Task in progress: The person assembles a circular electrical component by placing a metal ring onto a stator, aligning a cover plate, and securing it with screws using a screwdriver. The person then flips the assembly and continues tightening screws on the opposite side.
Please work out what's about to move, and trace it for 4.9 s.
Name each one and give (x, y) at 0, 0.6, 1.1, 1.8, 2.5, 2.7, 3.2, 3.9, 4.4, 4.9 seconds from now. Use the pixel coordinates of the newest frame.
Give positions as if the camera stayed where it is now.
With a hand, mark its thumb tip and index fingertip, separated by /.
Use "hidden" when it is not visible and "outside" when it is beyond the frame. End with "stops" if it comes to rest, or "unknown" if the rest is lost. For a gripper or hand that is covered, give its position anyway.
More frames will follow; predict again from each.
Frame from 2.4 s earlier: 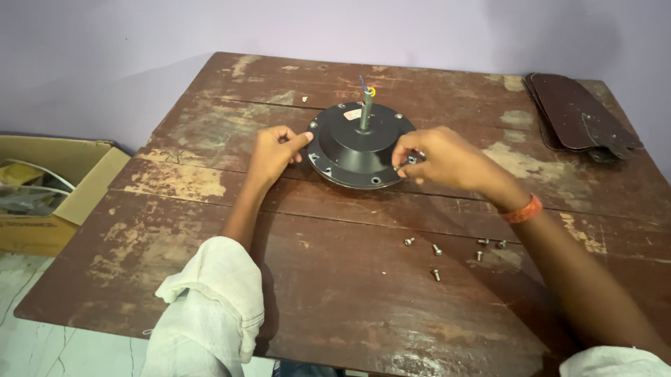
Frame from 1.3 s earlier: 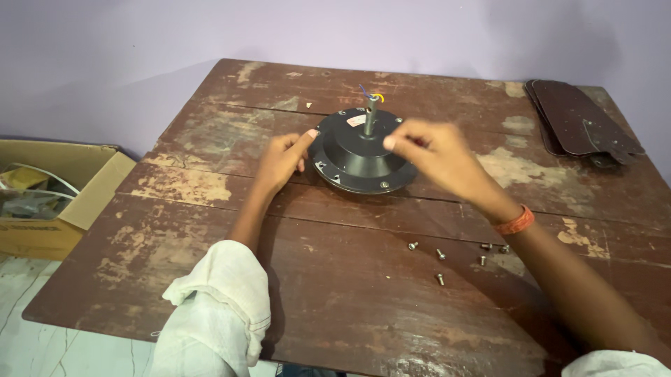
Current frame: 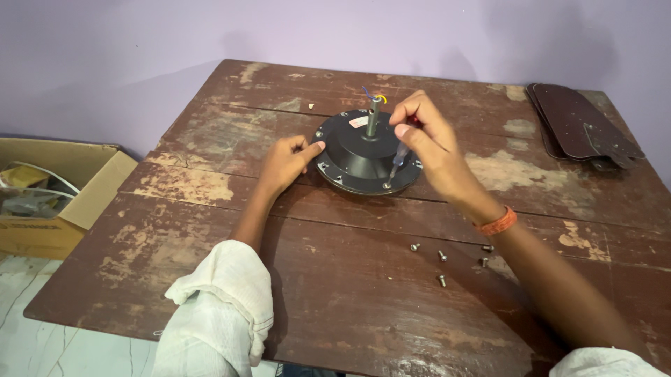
clear-handled screwdriver with red cap: (399, 156) (404, 154) (402, 153) (395, 143) (411, 147) (415, 149) (422, 208) (426, 278) (380, 200) (396, 117)
left hand: (320, 145)/(308, 163) (322, 146)/(308, 163) (321, 146)/(308, 162) (321, 144)/(308, 161) (320, 144)/(307, 160) (320, 144)/(307, 160) (320, 143)/(308, 159) (321, 143)/(308, 160) (320, 143)/(309, 159) (347, 145)/(329, 126)
right hand: (400, 131)/(397, 128) (413, 125)/(406, 124) (416, 133)/(382, 106) (391, 122)/(397, 103) (428, 112)/(425, 105) (440, 122)/(437, 117) (420, 135)/(412, 130) (399, 261)/(400, 242) (387, 159)/(372, 160) (423, 114)/(421, 98)

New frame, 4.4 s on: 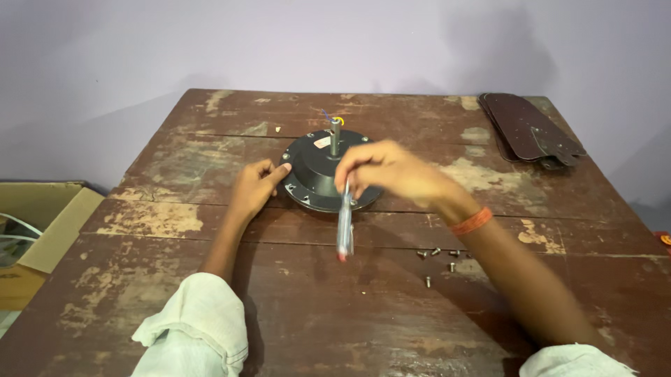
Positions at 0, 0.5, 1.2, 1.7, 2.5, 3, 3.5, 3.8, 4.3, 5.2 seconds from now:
clear-handled screwdriver with red cap: (345, 220) (354, 138) (345, 155) (347, 160) (348, 160) (353, 163) stops
left hand: (287, 167)/(277, 184) (311, 168)/(292, 150) (336, 158)/(329, 162) (278, 156)/(266, 159) (286, 161)/(279, 170) stops
right hand: (348, 180)/(333, 182) (379, 134)/(376, 119) (348, 168)/(340, 131) (346, 159)/(339, 116) (349, 159)/(340, 115) (355, 151)/(346, 125) (355, 143)/(355, 126) (354, 140)/(356, 123) (360, 138)/(363, 128) (365, 136)/(367, 131)

